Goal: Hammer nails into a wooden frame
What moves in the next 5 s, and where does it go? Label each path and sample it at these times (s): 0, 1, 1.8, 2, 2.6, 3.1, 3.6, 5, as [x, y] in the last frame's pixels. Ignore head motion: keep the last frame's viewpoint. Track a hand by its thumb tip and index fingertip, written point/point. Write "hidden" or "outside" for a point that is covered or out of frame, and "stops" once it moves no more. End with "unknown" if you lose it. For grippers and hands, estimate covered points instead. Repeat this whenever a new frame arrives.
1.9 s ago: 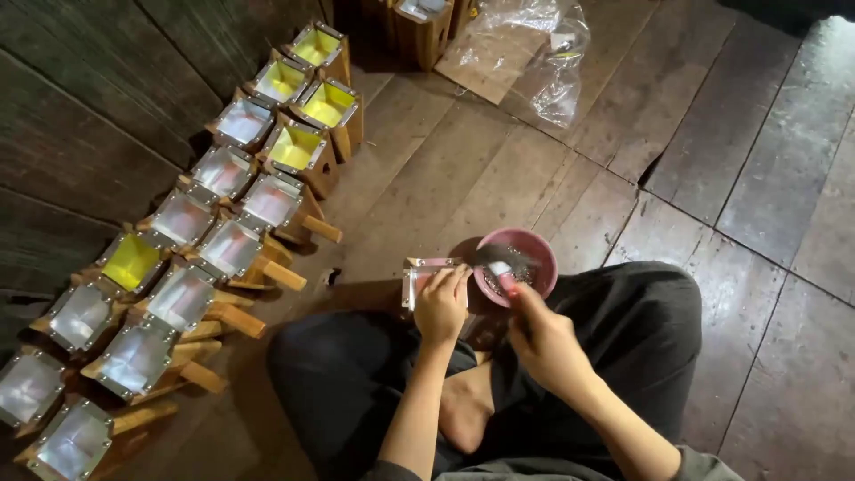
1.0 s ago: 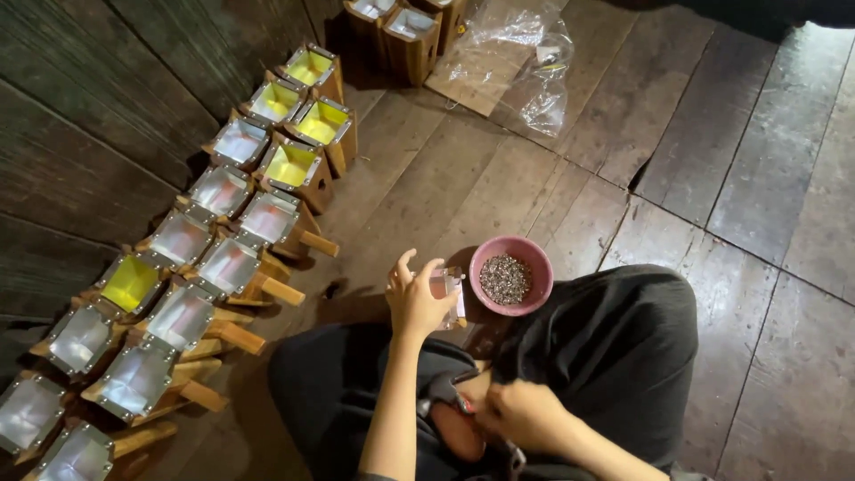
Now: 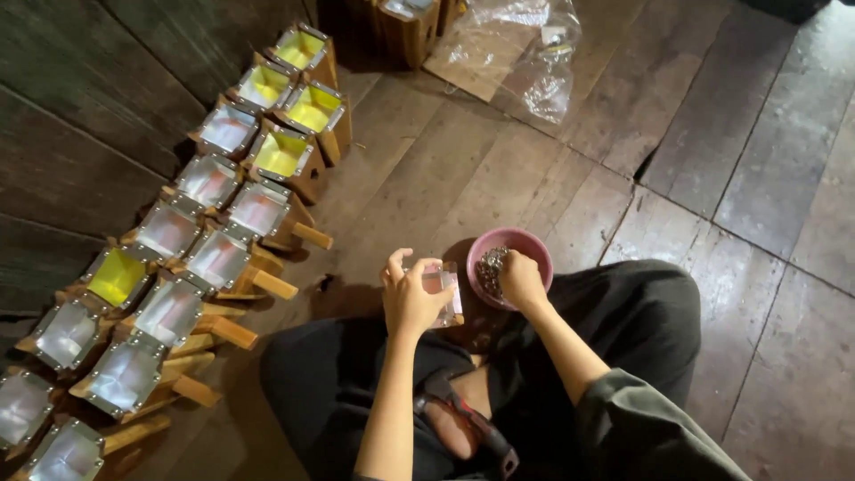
claw hammer with red and black handle: [465, 413] [465, 413] [465, 413] [465, 413] [465, 413] [465, 413] [463, 413] [503, 300]
right hand: [505, 270]/[505, 268] [524, 250]/[521, 242] [510, 260]/[511, 251] [509, 261]/[511, 250] [461, 271]/[461, 280] [461, 282]/[462, 298] [466, 438]/[460, 410] [505, 330]/[502, 295]

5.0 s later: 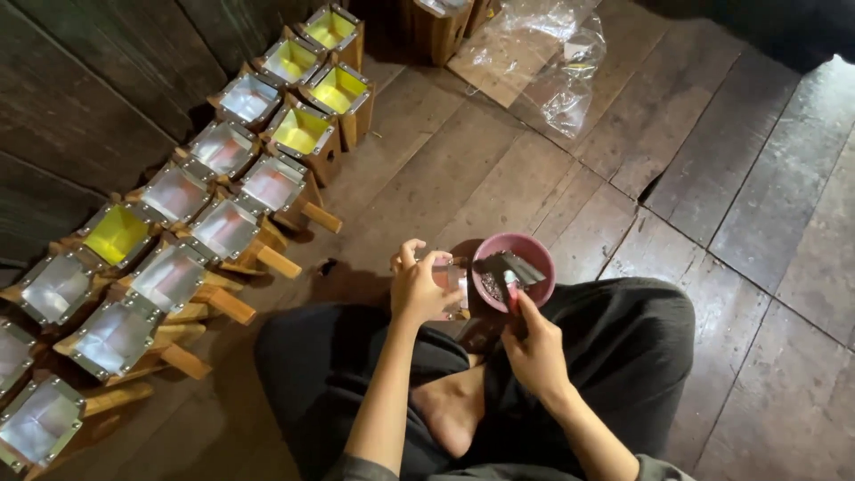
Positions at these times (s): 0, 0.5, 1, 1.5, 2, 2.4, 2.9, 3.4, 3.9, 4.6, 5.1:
claw hammer with red and black handle: [514, 297] [513, 306] [471, 395] [466, 397] [481, 417] [463, 400] [459, 401] [491, 346] [455, 312] [481, 355] [472, 402]
left hand: [459, 291]/[447, 265] [461, 288]/[448, 262] [405, 293]/[404, 274] [484, 279]/[487, 281] [507, 351]/[514, 353] [392, 290]/[404, 288] [404, 284]/[408, 281] [411, 287]/[416, 282] [409, 288]/[416, 287] [416, 288]/[421, 280] [426, 289]/[427, 276]
right hand: [511, 328]/[512, 293] [511, 340]/[512, 304] [481, 422]/[451, 385] [471, 411]/[485, 383] [504, 333]/[490, 327] [473, 442]/[472, 400] [469, 423]/[470, 419] [495, 372]/[490, 363] [460, 345]/[456, 300] [488, 392]/[472, 358] [476, 427]/[492, 404]

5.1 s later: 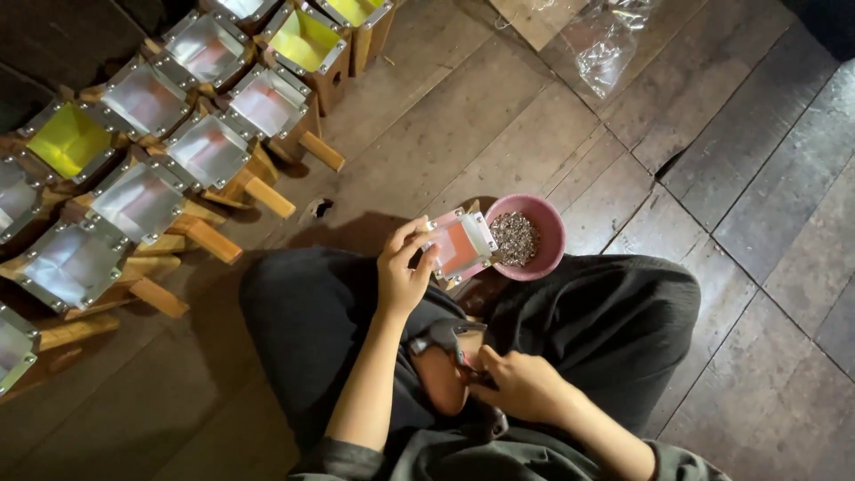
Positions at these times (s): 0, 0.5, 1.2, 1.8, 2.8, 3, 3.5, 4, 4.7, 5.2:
claw hammer with red and black handle: [466, 365] [461, 365] [461, 365] [461, 365] [468, 359] [488, 336] [464, 267] [468, 269] [462, 369] [460, 365]
wooden box frame with pink lining: [458, 244] [457, 247] [456, 246] [450, 245] [455, 244] [454, 244] [451, 251] [451, 250] [441, 250] outside
left hand: [437, 246]/[439, 231] [432, 248]/[430, 243] [424, 255]/[396, 248] [430, 258]/[397, 244] [457, 297]/[410, 232] [454, 296]/[407, 240] [451, 295]/[408, 230] [451, 288]/[411, 229] [447, 288]/[417, 251] outside
right hand: [469, 390]/[486, 368] [530, 236]/[530, 231] [530, 228]/[534, 221] [417, 246]/[422, 247] [472, 388]/[455, 368] [494, 387]/[493, 363] [470, 299]/[470, 262] [480, 308]/[476, 269] [463, 401]/[454, 375] [458, 401]/[459, 369]

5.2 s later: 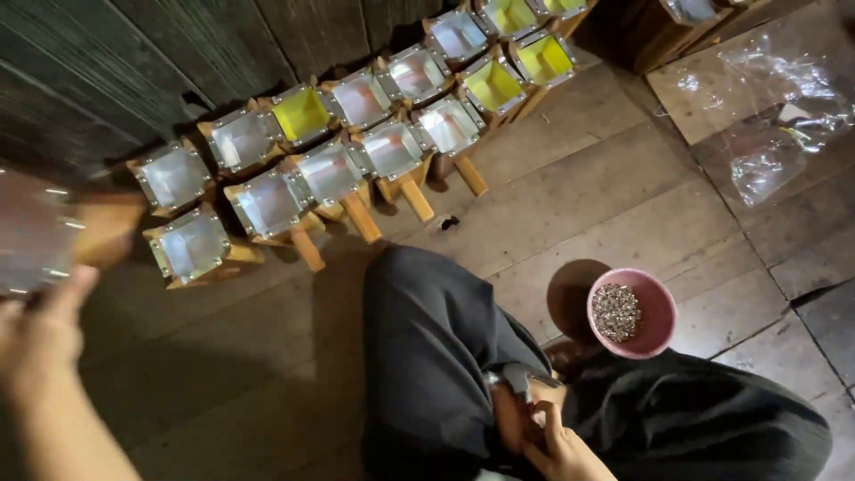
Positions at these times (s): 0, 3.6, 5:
claw hammer with red and black handle: [532, 412] hidden [560, 410]
wooden box frame with orange lining: hidden [614, 262] [566, 290]
left hand: [84, 265]/[60, 272] [538, 404]/[549, 436] [569, 276]/[550, 259]
right hand: [522, 445]/[532, 415] [638, 240]/[621, 200] [578, 309]/[583, 298]

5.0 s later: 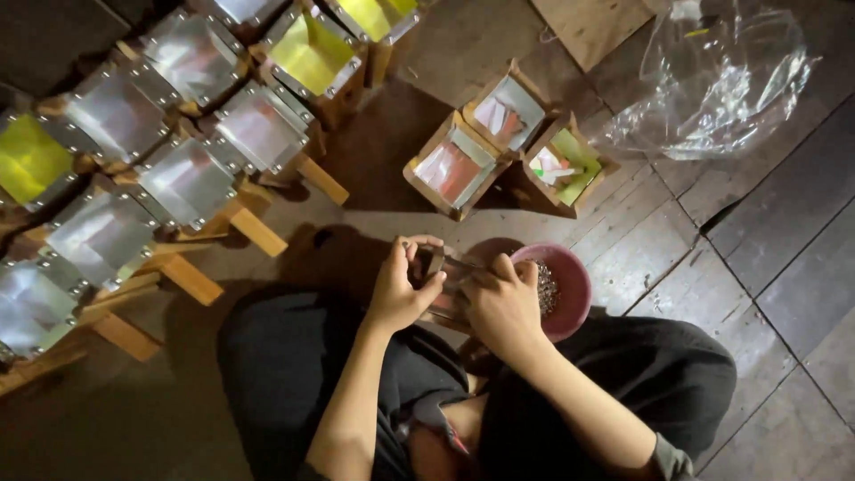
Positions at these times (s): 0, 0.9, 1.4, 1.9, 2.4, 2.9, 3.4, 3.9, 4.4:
wooden box frame with orange lining: [448, 283] [451, 276] [450, 273] [452, 275] [451, 273] [451, 276] [453, 275] [443, 267] [438, 262]
left hand: [441, 274]/[413, 262] [428, 275]/[402, 290] [450, 324]/[435, 309] [445, 314]/[438, 319] [445, 319]/[430, 326] [449, 318]/[421, 327] [443, 314]/[424, 328] [472, 313]/[444, 321] [450, 244]/[460, 241]
right hand: [466, 300]/[468, 288] [510, 288]/[508, 284] [470, 306]/[470, 300] [477, 306]/[485, 301] [478, 301]/[487, 301] [480, 308]/[485, 303] [486, 316]/[518, 276] [473, 282]/[486, 255] [467, 274]/[478, 252]

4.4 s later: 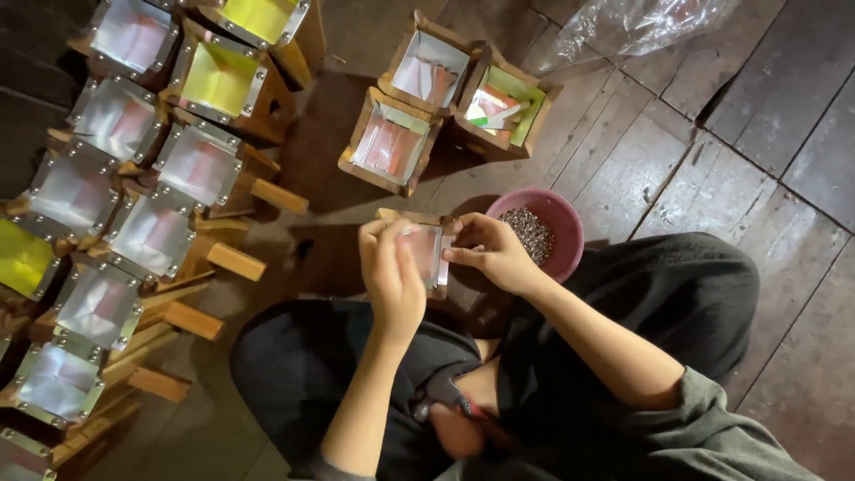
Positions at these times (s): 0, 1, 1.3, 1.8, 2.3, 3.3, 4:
claw hammer with red and black handle: [466, 406] [466, 406] [467, 410] [541, 361] [516, 285] [486, 425] [478, 414]
wooden box frame with orange lining: [415, 251] [409, 250] [409, 254] [409, 259] [407, 252] [411, 259] [440, 293]
left hand: [404, 236]/[414, 229] [440, 237]/[436, 226] [444, 241]/[437, 228] [449, 247]/[447, 237] [454, 248]/[450, 241] [387, 265]/[374, 217] [469, 294]/[427, 246]
right hand: [444, 255]/[451, 230] [443, 251]/[452, 242] [472, 456]/[466, 397] [535, 408]/[518, 356] [517, 332]/[515, 277] [490, 479]/[471, 452] [476, 320]/[477, 282]

